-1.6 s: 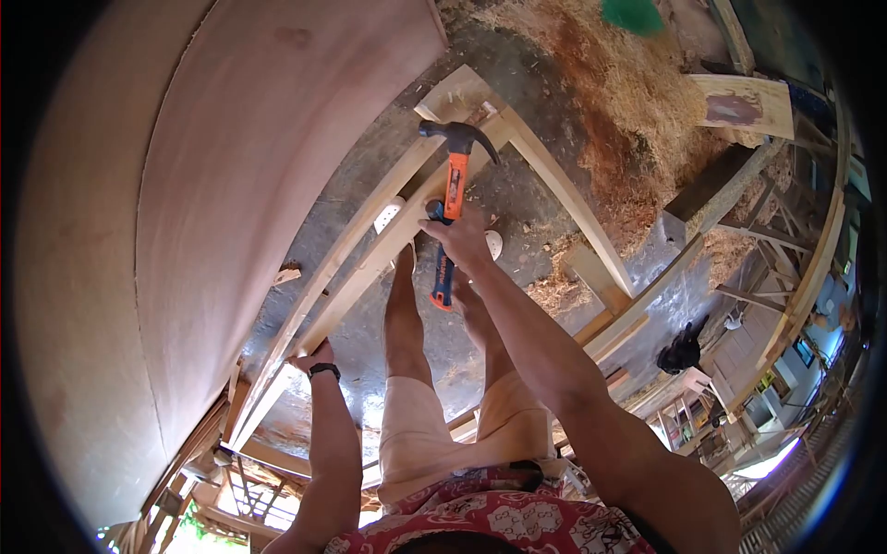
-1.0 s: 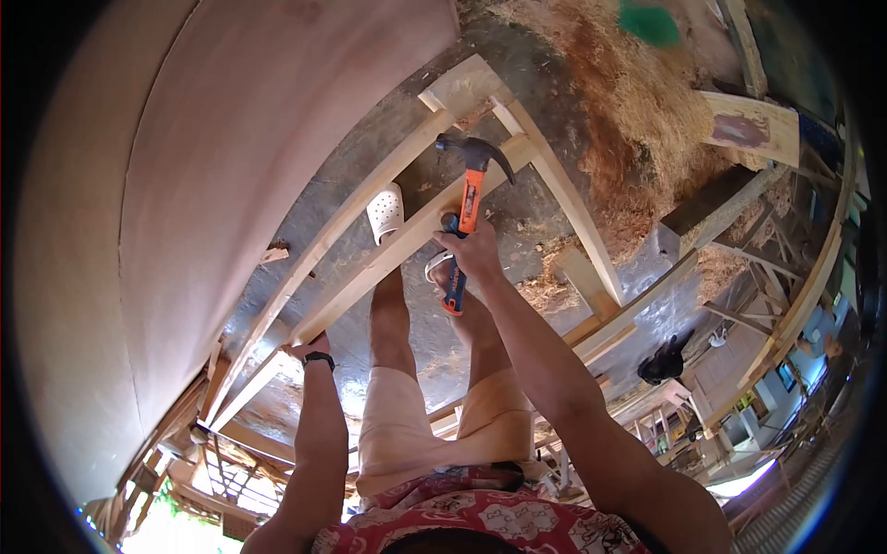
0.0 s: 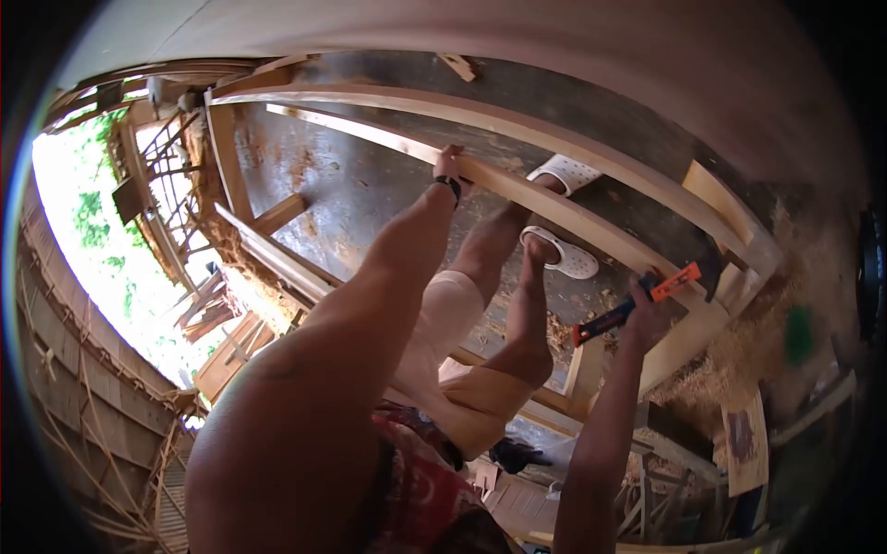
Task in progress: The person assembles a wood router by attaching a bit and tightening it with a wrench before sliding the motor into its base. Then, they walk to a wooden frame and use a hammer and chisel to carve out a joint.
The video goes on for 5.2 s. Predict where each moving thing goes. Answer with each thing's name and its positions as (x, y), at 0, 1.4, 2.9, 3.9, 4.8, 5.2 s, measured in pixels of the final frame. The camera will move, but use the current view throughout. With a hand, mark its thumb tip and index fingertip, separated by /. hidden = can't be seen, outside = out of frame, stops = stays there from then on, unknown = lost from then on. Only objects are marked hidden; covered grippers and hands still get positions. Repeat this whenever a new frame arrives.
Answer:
orange and blue claw hammer: (657, 294) (628, 322) (646, 355) (632, 373) (597, 378) (599, 377)
chisel with blue and black handle: (647, 283) (620, 310) (647, 343) (651, 364) (684, 324) (646, 368)
long wooden plank: (492, 177) (632, 175) (683, 218) stops
left hand: (459, 144)/(463, 149) (587, 172)/(594, 154) (715, 269)/(745, 279) (641, 374)/(654, 373) (660, 349)/(667, 359) (653, 361)/(655, 374)
right hand: (635, 278)/(649, 270) (613, 304)/(623, 299) (643, 334)/(655, 338) (634, 351)/(654, 368) (604, 365)/(607, 360) (608, 363)/(609, 358)

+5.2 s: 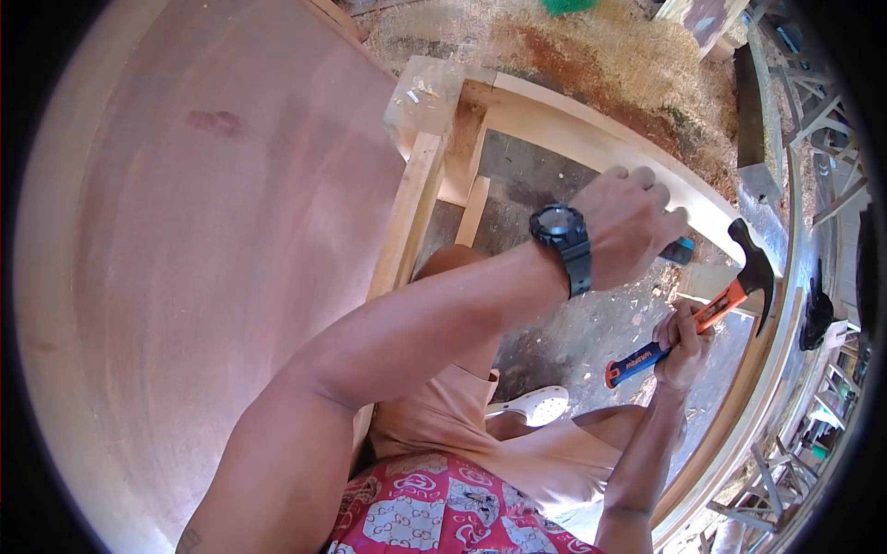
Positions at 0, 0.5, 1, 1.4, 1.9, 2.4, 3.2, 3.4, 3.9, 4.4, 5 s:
orange and blue claw hammer: (707, 316) (701, 318) (703, 317) (703, 318) (700, 317) (678, 331) (618, 327) (622, 323) (624, 311) (638, 313) (645, 312)
chisel with blue and black handle: (671, 249) (569, 214) (564, 201) (563, 198) (571, 196) (570, 191) (573, 197) (572, 200) (569, 195) (566, 193) (562, 192)
left hand: (656, 238)/(679, 224) (616, 240)/(614, 234) (606, 230)/(609, 222) (607, 222)/(612, 215) (623, 218)/(617, 212) (620, 213)/(621, 201) (623, 224)/(618, 205) (623, 225)/(617, 207) (612, 222)/(616, 203) stops
right hand: (684, 304)/(677, 303) (684, 303)/(676, 298) (683, 305)/(674, 299) (682, 304)/(674, 298) (680, 305)/(673, 302) (660, 325)/(656, 301) (608, 308)/(601, 307) (606, 306)/(601, 304) (603, 297)/(601, 296) (616, 296)/(611, 293) (620, 297)/(617, 293)

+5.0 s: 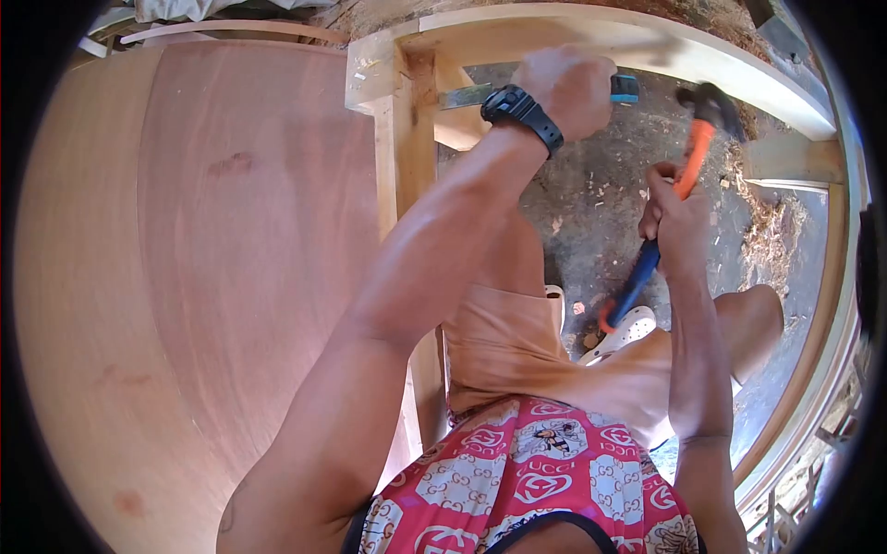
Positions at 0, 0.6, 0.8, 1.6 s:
orange and blue claw hammer: (681, 191) (680, 199) (660, 214) (670, 231)
chisel with blue and black handle: (538, 94) (536, 96) (530, 99) (538, 117)
left hand: (601, 96)/(596, 83) (593, 100)/(589, 86) (587, 108)/(583, 95) (590, 127)/(588, 113)
right hand: (644, 180)/(643, 179) (638, 193)/(641, 188) (627, 210)/(633, 205) (641, 225)/(641, 224)

